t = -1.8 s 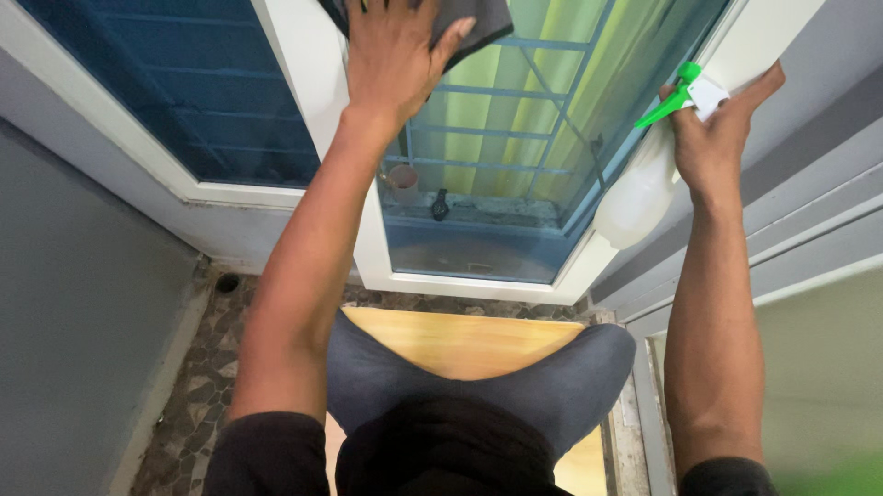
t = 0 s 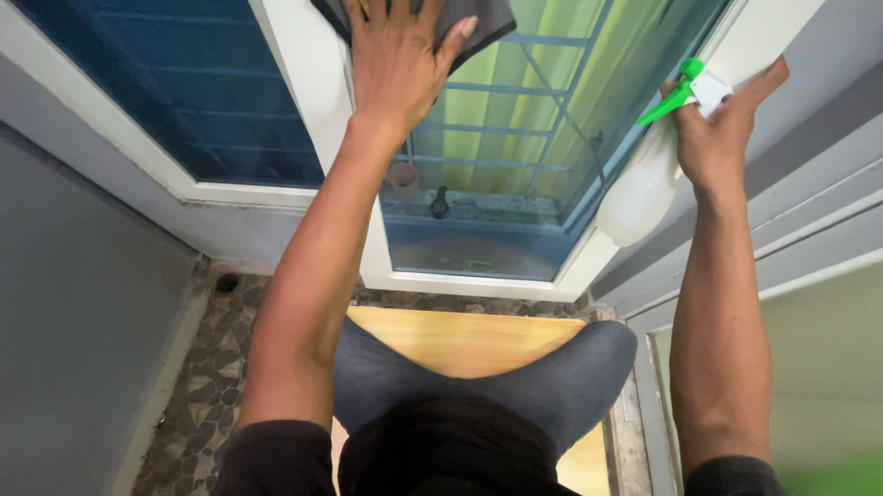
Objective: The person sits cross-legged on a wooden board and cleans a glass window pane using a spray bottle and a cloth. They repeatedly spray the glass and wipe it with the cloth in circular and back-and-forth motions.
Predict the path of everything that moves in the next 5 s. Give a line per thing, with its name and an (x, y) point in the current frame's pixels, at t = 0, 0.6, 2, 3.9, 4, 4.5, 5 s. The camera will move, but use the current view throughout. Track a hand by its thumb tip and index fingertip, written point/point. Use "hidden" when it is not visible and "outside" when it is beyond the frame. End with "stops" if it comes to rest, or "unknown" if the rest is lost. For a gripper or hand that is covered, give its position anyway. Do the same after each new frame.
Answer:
gray cleaning cloth: hidden (422, 148) (466, 17) hidden (466, 35) (467, 146) (480, 168)

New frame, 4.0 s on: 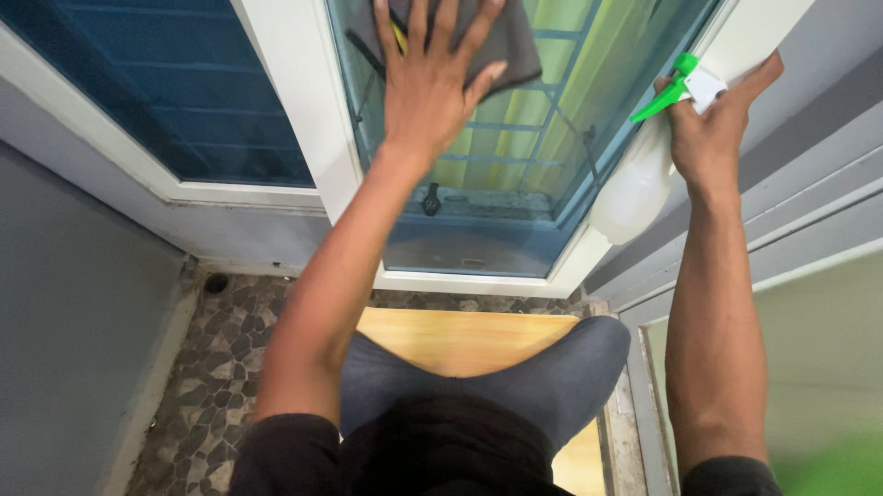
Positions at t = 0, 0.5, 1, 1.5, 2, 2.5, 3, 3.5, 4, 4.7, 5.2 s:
gray cleaning cloth: (448, 39) (453, 148) (467, 169) (505, 62) (502, 54) (489, 147) (497, 153) (528, 26) (540, 68) (518, 187) (591, 39)
left hand: (502, 65)/(493, 0) (493, 181)/(502, 141) (484, 203)/(513, 171) (537, 110)/(567, 54) (541, 98)/(566, 39) (514, 185)/(540, 147) (509, 193)/(545, 158) (564, 73)/outside (561, 125)/(601, 67) (522, 224)/(559, 194) (598, 85)/(647, 15)

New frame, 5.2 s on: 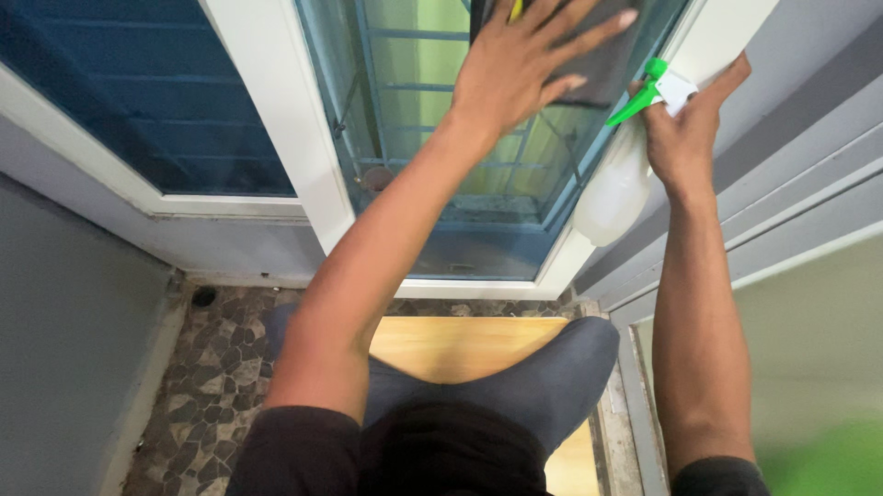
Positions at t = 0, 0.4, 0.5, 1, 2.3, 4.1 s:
gray cleaning cloth: (568, 41) (609, 25) (589, 41) (549, 167) (617, 43) hidden
left hand: (577, 86)/(621, 18) (611, 59)/outside (596, 87)/(635, 18) (535, 203)/(585, 177) (610, 64)/outside unknown

